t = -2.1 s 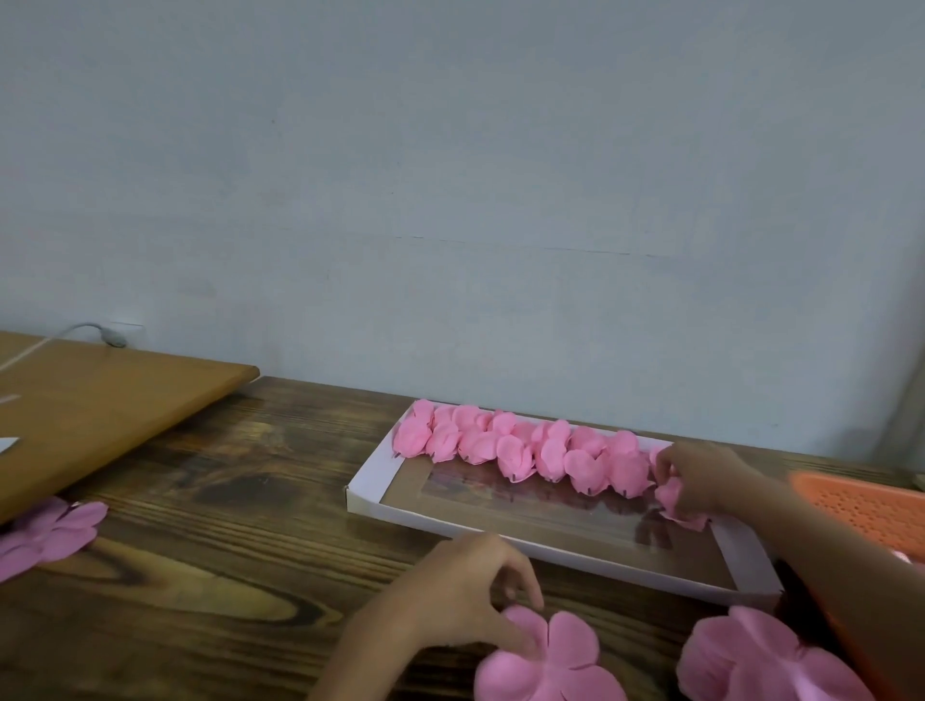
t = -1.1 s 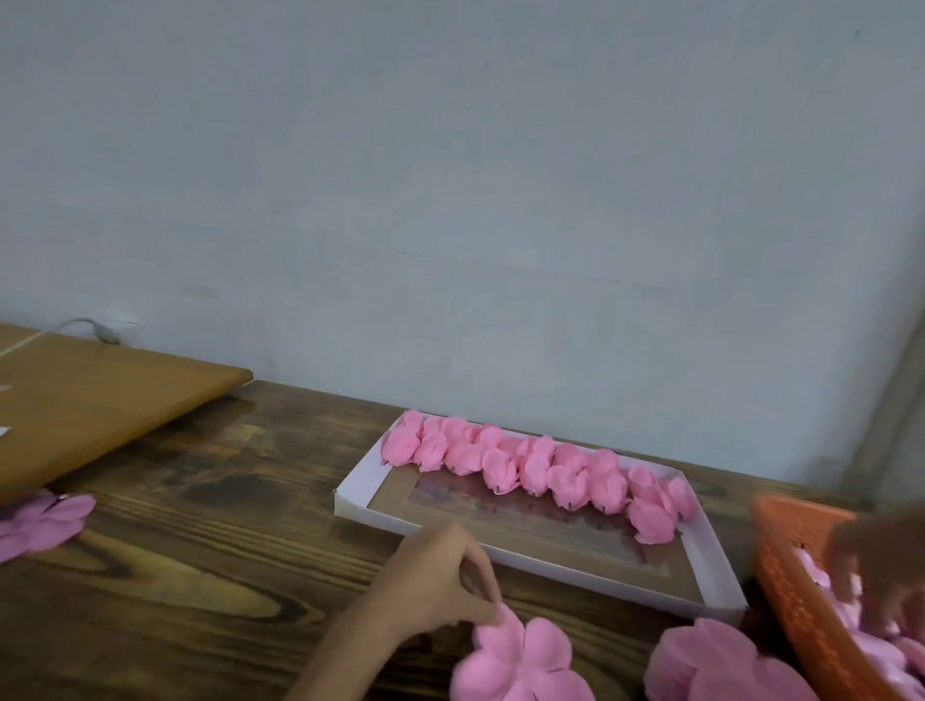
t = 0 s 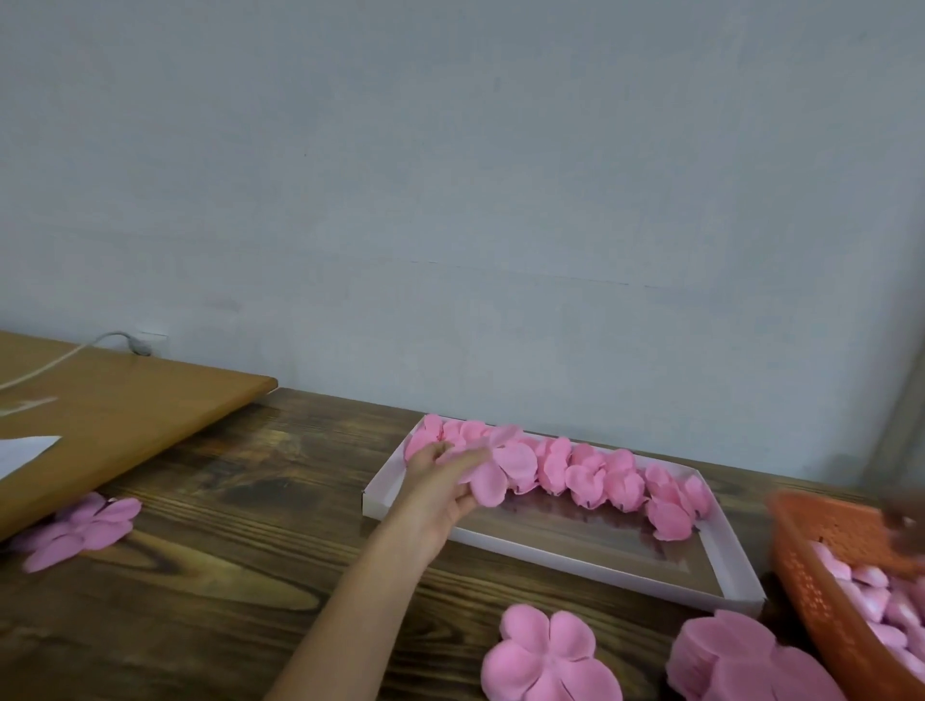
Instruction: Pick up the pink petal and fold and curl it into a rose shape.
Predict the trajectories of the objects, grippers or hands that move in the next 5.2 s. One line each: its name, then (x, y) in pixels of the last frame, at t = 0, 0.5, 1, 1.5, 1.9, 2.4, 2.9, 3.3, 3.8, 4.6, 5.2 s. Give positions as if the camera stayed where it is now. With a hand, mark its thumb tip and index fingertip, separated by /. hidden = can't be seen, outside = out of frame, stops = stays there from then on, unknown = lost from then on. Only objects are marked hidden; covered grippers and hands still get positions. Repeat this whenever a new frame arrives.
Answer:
small pink five-lobed petal: hidden (513, 478) (535, 494) (541, 495) (547, 501) (556, 522) (550, 526) (558, 528) (559, 516) (551, 523) (555, 512)
pink rose bud core: hidden (565, 446) (560, 491) (567, 487) (574, 489) (573, 494) (564, 494) (562, 494) (577, 487) (564, 496) (568, 487)

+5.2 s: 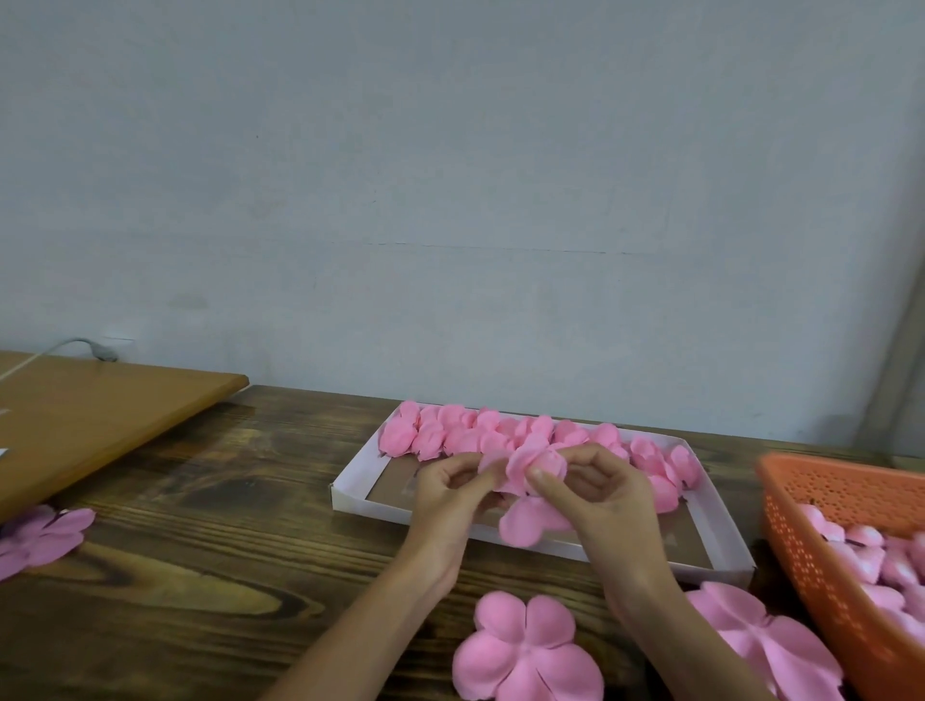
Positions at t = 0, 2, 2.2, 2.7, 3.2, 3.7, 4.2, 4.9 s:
small pink five-lobed petal: (526, 491) (484, 502) (478, 499) (465, 485) (484, 492) (486, 489) (463, 493) (471, 495)
pink rose bud core: (539, 464) (460, 483) (463, 483) (452, 474) (477, 478) (480, 474) (454, 475) (466, 479)
left hand: (513, 462)/(512, 460) (465, 473)/(496, 487) (450, 451)/(493, 482) (440, 443)/(470, 470) (470, 444)/(500, 487) (468, 442)/(503, 485) (451, 442)/(476, 480) (458, 439)/(502, 475)
right hand: (532, 477)/(544, 463) (477, 529)/(519, 504) (470, 521)/(511, 501) (493, 522)/(509, 489) (481, 530)/(485, 515) (480, 521)/(508, 513) (479, 519)/(502, 514) (477, 528)/(487, 504)

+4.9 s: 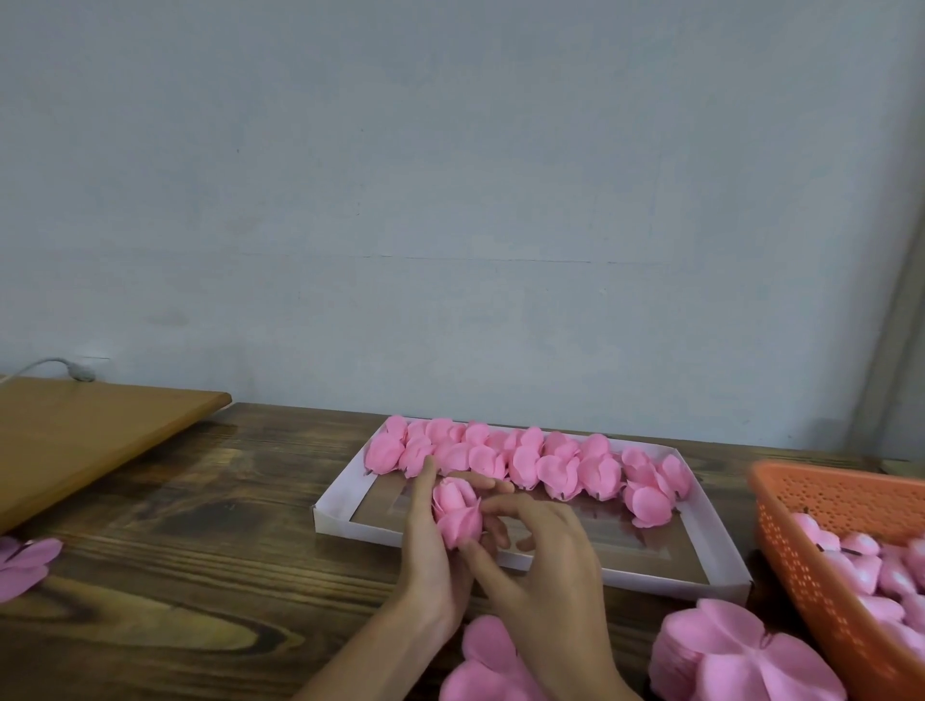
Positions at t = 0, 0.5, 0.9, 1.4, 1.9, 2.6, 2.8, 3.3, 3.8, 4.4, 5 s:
small pink five-lobed petal: (458, 515) (458, 519) (459, 519) (460, 518) (463, 518) (458, 518) (461, 518) (464, 519) (471, 520) (462, 517) (487, 502)
left hand: (444, 455)/(489, 492) (443, 460)/(483, 503) (448, 459)/(477, 511) (444, 458)/(475, 511) (461, 460)/(477, 511) (456, 461)/(469, 507) (456, 459)/(481, 501) (451, 458)/(498, 495) (451, 460)/(501, 496) (442, 459)/(487, 503) (520, 539)/(527, 492)
right hand: (465, 549)/(474, 524) (469, 542)/(470, 534) (470, 545)/(469, 528) (462, 552)/(474, 529) (471, 551)/(484, 547) (474, 549)/(480, 547) (475, 533)/(480, 535) (481, 519)/(464, 510) (484, 523)/(472, 504) (474, 553)/(484, 522) (534, 478)/(512, 501)

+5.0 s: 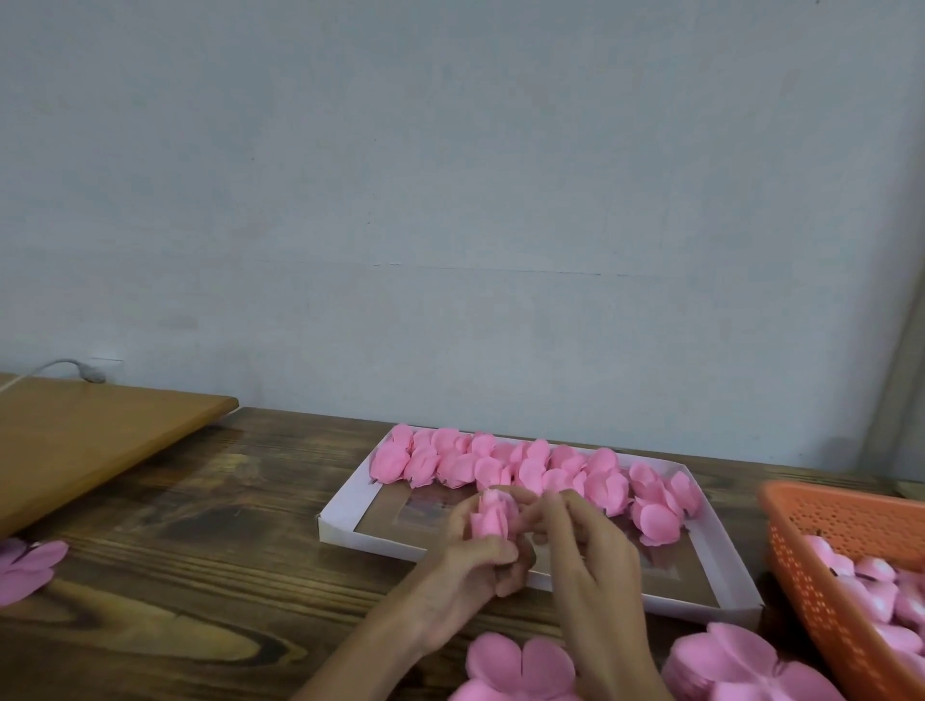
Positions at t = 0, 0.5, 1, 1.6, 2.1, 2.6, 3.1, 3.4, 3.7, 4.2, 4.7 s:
small pink five-lobed petal: (494, 517) (490, 523) (493, 531) (492, 539) (458, 515) (479, 516) (475, 523) (463, 518) stops
left hand: (527, 557)/(535, 508) (543, 540)/(528, 512) (534, 549)/(530, 524) (531, 546)/(539, 541) (532, 528)/(479, 532) (538, 512)/(525, 498) (539, 508)/(550, 526) (516, 486)/(535, 524) (519, 485)/(506, 552) (514, 485)/(510, 548) (517, 487)/(509, 559)
right hand: (542, 494)/(520, 518) (528, 517)/(508, 504) (526, 542)/(491, 499) (523, 555)/(488, 526) (513, 540)/(506, 500) (484, 554)/(481, 508) (478, 533)/(475, 533) (480, 550)/(471, 529) (479, 534)/(458, 552) stops

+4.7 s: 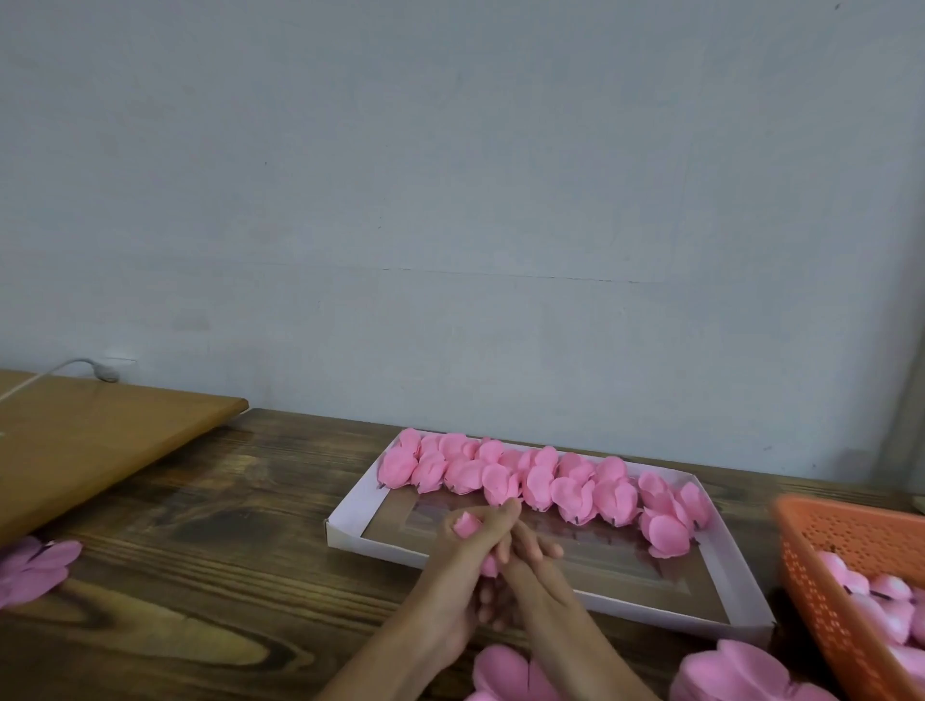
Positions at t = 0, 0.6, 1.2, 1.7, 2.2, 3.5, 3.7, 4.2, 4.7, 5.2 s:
small pink five-lobed petal: (471, 530) (470, 534) (447, 524) (445, 522) (449, 525) (431, 516) (433, 512) (477, 544) stops
pink five-lobed petal: (510, 678) (510, 678) (510, 678) (486, 687) (497, 672) (515, 565) (524, 563) (521, 569) (514, 573) (509, 572)
left hand: (526, 498)/(516, 570) (518, 534)/(505, 549) (477, 499)/(447, 538) (469, 500)/(440, 535) (475, 504)/(447, 540) (453, 493)/(442, 535) (463, 482)/(480, 522) (497, 480)/(511, 484) (480, 474)/(511, 466) (484, 477)/(515, 506)
right hand: (488, 540)/(468, 566) (491, 564)/(471, 529) (498, 568)/(508, 574) (458, 657)/(468, 617) (492, 664)/(493, 642) (544, 534)/(541, 542) (549, 532)/(553, 543) (538, 529)/(542, 538) (528, 536)/(533, 542) (523, 536)/(529, 542)

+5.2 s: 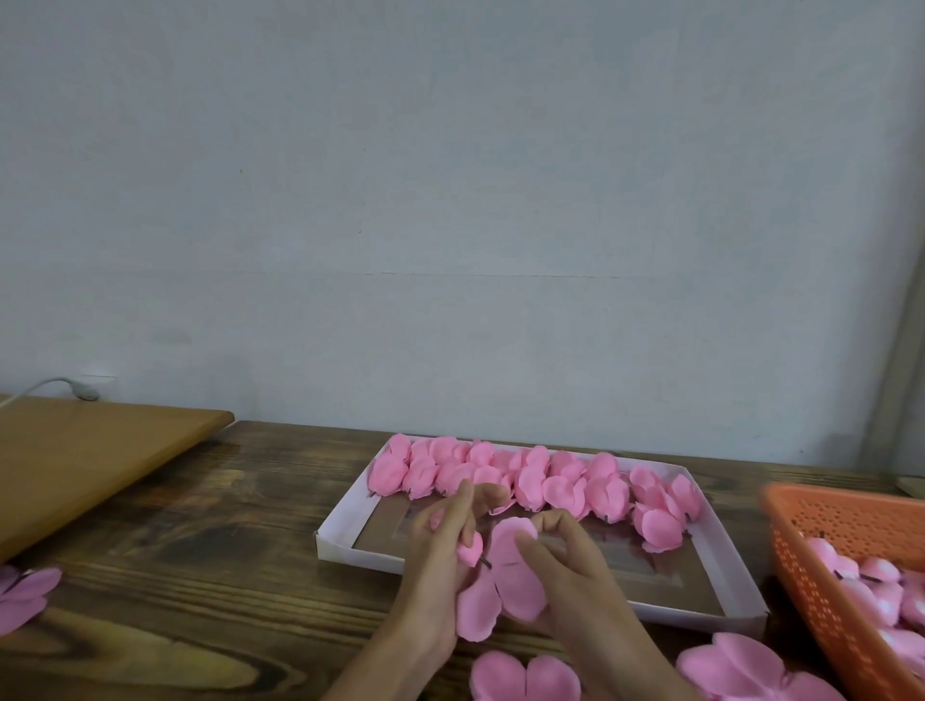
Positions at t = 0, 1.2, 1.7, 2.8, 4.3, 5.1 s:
small pink five-lobed petal: (470, 549) (474, 541) (467, 532) (522, 503) (495, 531) (541, 492)
pink five-lobed petal: (500, 578) (507, 595) (503, 595) (509, 552) (501, 579) (532, 542)
left hand: (473, 482)/(505, 509) (512, 505)/(535, 524) (493, 490)/(501, 513) (502, 519)/(491, 487) (494, 517)/(482, 511) (522, 523)/(508, 503)
right hand: (515, 539)/(521, 545) (507, 532)/(489, 545) (484, 560)/(460, 532) (511, 532)/(516, 501) (489, 563)/(509, 539) (536, 521)/(557, 467)

